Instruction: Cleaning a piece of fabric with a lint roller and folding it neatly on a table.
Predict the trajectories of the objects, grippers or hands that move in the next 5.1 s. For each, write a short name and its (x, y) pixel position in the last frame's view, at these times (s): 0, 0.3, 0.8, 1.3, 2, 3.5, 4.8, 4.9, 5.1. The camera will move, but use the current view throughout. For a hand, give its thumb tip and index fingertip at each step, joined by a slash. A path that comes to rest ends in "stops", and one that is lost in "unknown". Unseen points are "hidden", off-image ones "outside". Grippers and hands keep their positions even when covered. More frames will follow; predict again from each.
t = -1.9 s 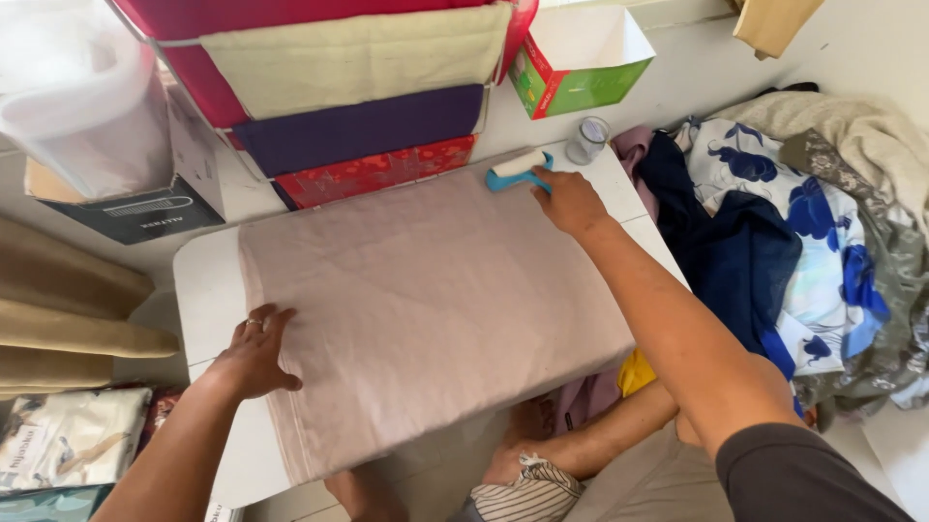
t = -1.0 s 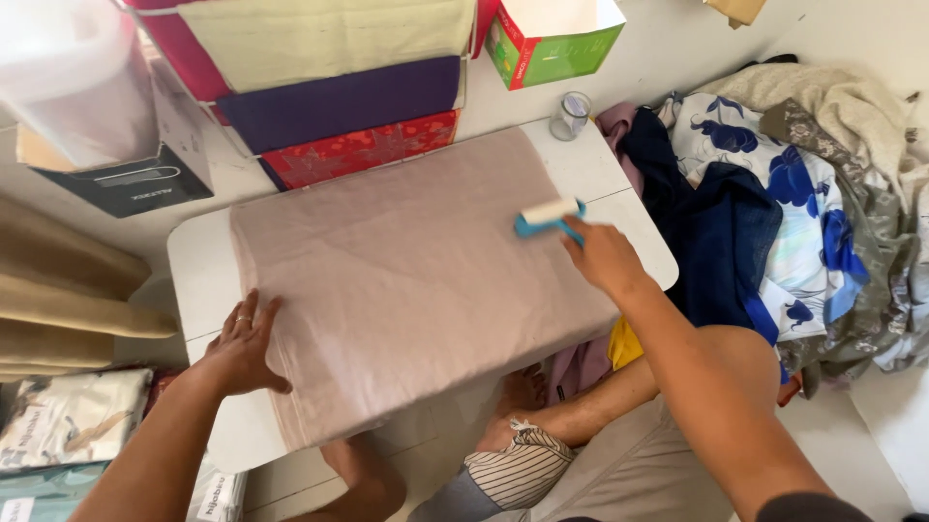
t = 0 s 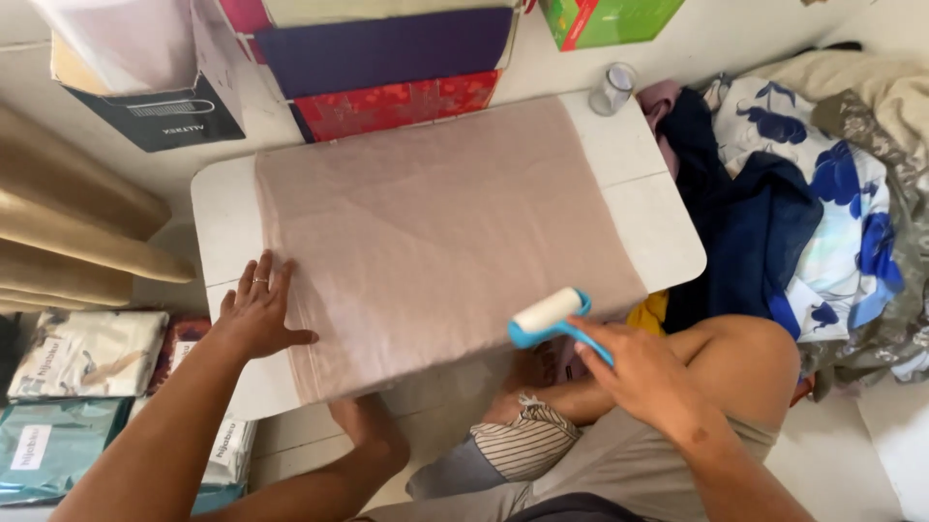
blue lint roller: (556, 323) (540, 254) (525, 202) (557, 233) (290, 258) (319, 352) outside outside outside
left hand: (311, 338)/(287, 259) (318, 339)/(298, 260) (318, 326)/(300, 257) (319, 335)/(293, 258) (262, 282)/(264, 211) (281, 311)/(305, 287) (300, 285)/(292, 235) (302, 265)/(292, 221) (302, 221)/(292, 186)
right hand: (581, 347)/(566, 320) (553, 276)/(550, 258) (542, 233)/(536, 206) (601, 240)/(575, 232) (327, 259)/(295, 257) (364, 351)/(328, 352) outside outside outside

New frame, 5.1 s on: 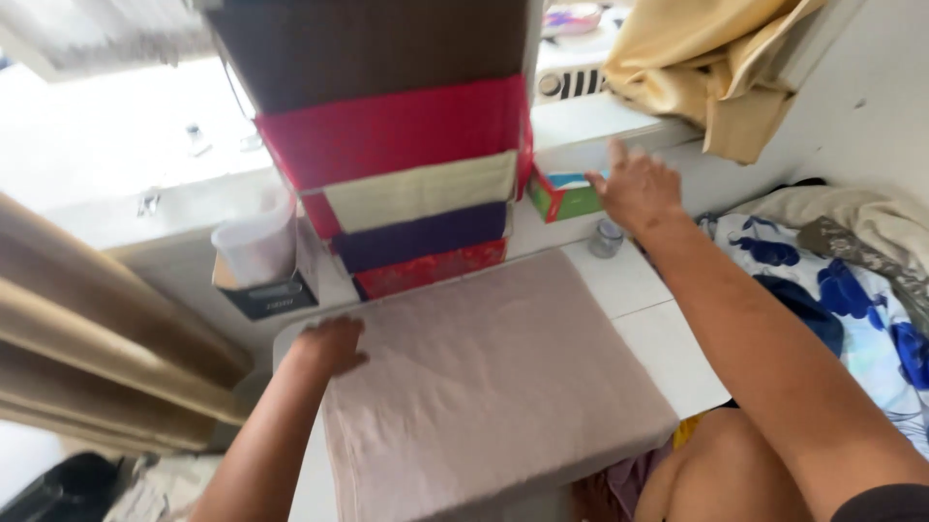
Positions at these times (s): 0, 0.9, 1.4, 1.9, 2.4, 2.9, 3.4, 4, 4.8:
dusty pink fabric: (489, 384) (481, 386) (487, 398) (496, 414) (503, 426) (497, 422) (492, 418) (486, 412) (469, 360)
left hand: (361, 358)/(355, 330) (350, 338)/(348, 314) (336, 352)/(334, 341) (359, 513)/(355, 495) (356, 425)/(362, 394) (345, 409)/(355, 400) (341, 386)/(349, 380) (421, 439)/(410, 389) (407, 381)/(400, 329)
right hand: (590, 175)/(602, 142) (553, 284)/(541, 269) (577, 291)/(576, 282) (652, 395)/(642, 382) (593, 339)/(577, 324) (600, 346)/(602, 338) (601, 345)/(607, 334) (539, 395)/(519, 348) (519, 328)/(504, 291)

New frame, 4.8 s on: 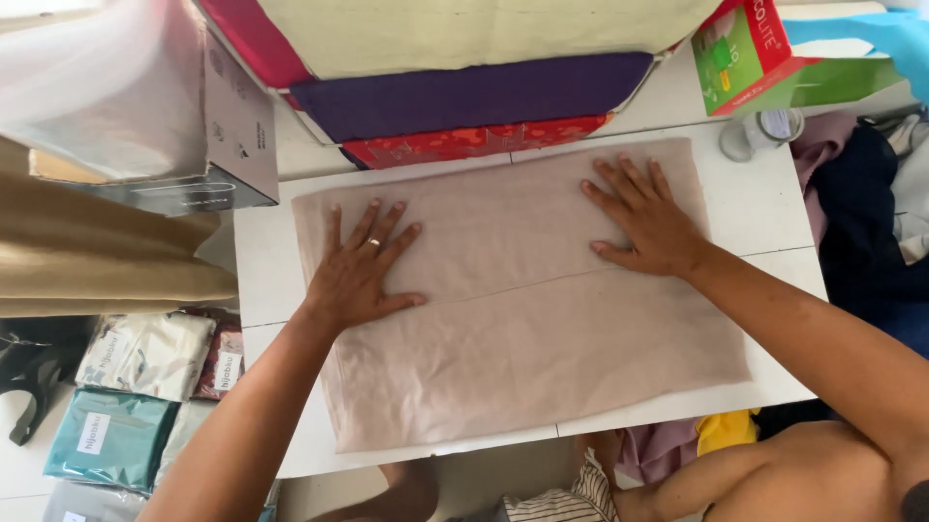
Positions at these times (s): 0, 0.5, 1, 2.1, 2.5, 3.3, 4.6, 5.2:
blue lint roller: (871, 35) (871, 35) (871, 35) outside (601, 248) (672, 241) (556, 270) (683, 255)
left hand: (424, 302)/(418, 225) (416, 298)/(403, 220) (427, 290)/(396, 225) (389, 413)/(410, 374) (385, 423)/(392, 389) (375, 383)/(373, 357) (371, 388)/(369, 359) (353, 392)/(352, 362)
right hand: (592, 247)/(583, 187) (609, 247)/(602, 180) (616, 251)/(615, 182) outside (702, 343)/(676, 315) (760, 324)/(751, 290) (640, 381)/(623, 351) (767, 346)/(733, 316)

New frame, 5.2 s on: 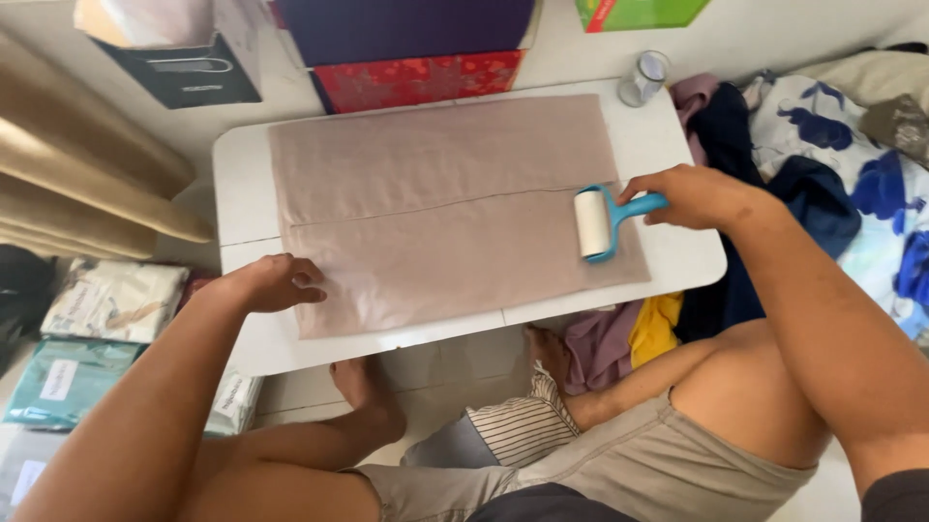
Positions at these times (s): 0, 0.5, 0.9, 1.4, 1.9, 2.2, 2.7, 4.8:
blue lint roller: (608, 219) (375, 251) (327, 258) (380, 282) (314, 302) (360, 298) (552, 261) (589, 118)
left hand: (317, 298)/(315, 281) (269, 272)/(265, 253) (267, 272)/(263, 245) (288, 264)/(289, 238) (285, 276)/(296, 248) (326, 308)/(333, 261) (321, 327)/(339, 266) unknown
right hand: (652, 224)/(626, 206) (413, 247)/(385, 238) (355, 254)/(332, 249) (400, 276)/(385, 272) (363, 300)/(324, 294) (397, 304)/(372, 294) (600, 265)/(562, 254) (613, 126)/(602, 112)

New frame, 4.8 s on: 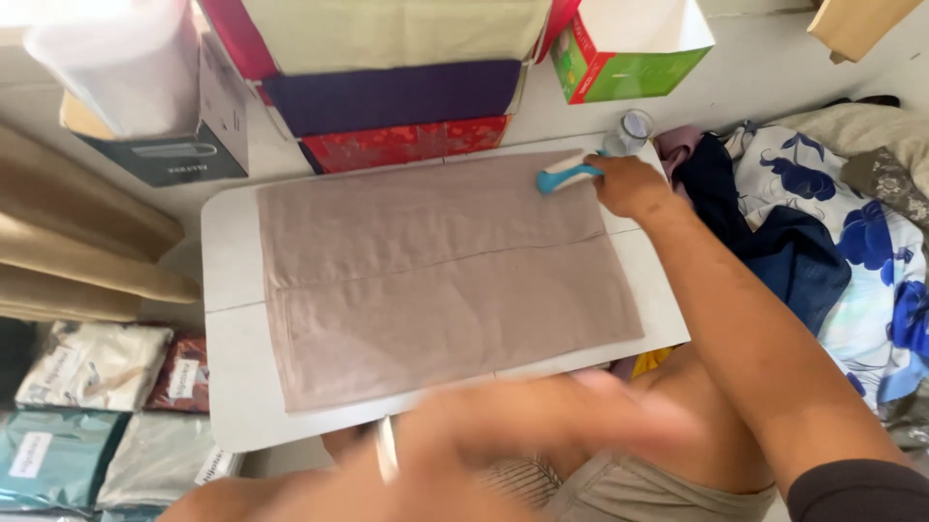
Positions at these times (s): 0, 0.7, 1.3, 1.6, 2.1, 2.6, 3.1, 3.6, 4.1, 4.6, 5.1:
blue lint roller: (575, 171) (582, 208) (369, 238) (293, 256) (476, 221) (545, 195) (376, 215) (336, 214) (567, 186) (601, 203) (651, 15)
right hand: (599, 180)/(589, 164) (608, 207)/(595, 199) (397, 234)/(374, 234) (325, 255)/(294, 252) (512, 217)/(489, 216) (588, 189)/(553, 181) (403, 199)/(373, 203) (367, 209)/(335, 202) (601, 184)/(574, 177) (662, 205)/(631, 184) (699, 15)/outside

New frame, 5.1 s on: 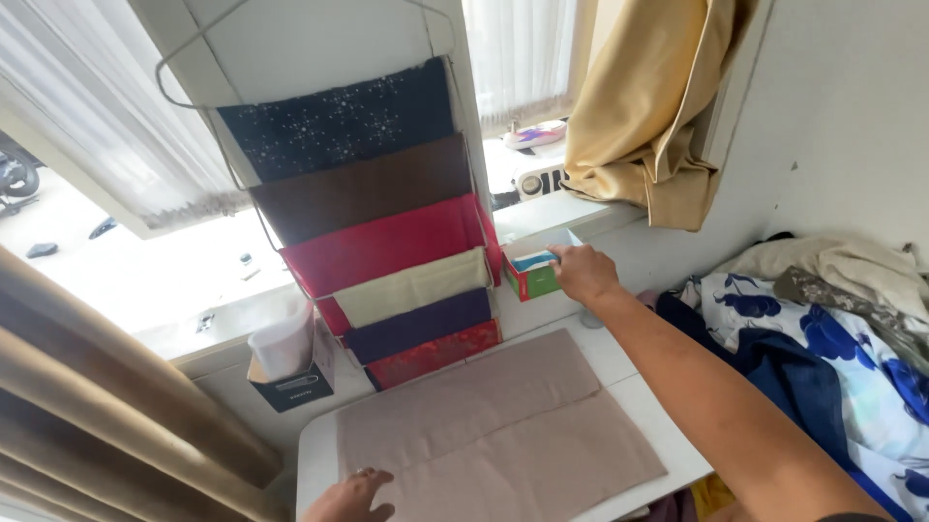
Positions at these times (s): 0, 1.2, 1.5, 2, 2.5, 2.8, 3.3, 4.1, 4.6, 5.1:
blue lint roller: (543, 261) hidden hidden (563, 277) stops
dusty pink fabric: (486, 432) (496, 492) (502, 470) (503, 453) (498, 453) (499, 456) (502, 456) (500, 457) (500, 454) (492, 449)
left hand: (383, 505)/(387, 479) outside outside (359, 451)/(359, 447) (372, 439)/(381, 426) (391, 453)/(391, 446) (371, 447)/(370, 446) (360, 442)/(349, 455) (354, 439)/(342, 442) (428, 472)/(414, 438)
right hand: (556, 259)/(553, 247) outside (675, 461)/(659, 452) (616, 385)/(610, 382) (602, 391)/(597, 369) (592, 398)/(583, 387) (595, 394)/(590, 391) (592, 399)/(588, 399) (593, 399)/(587, 395) (549, 451)/(542, 409)

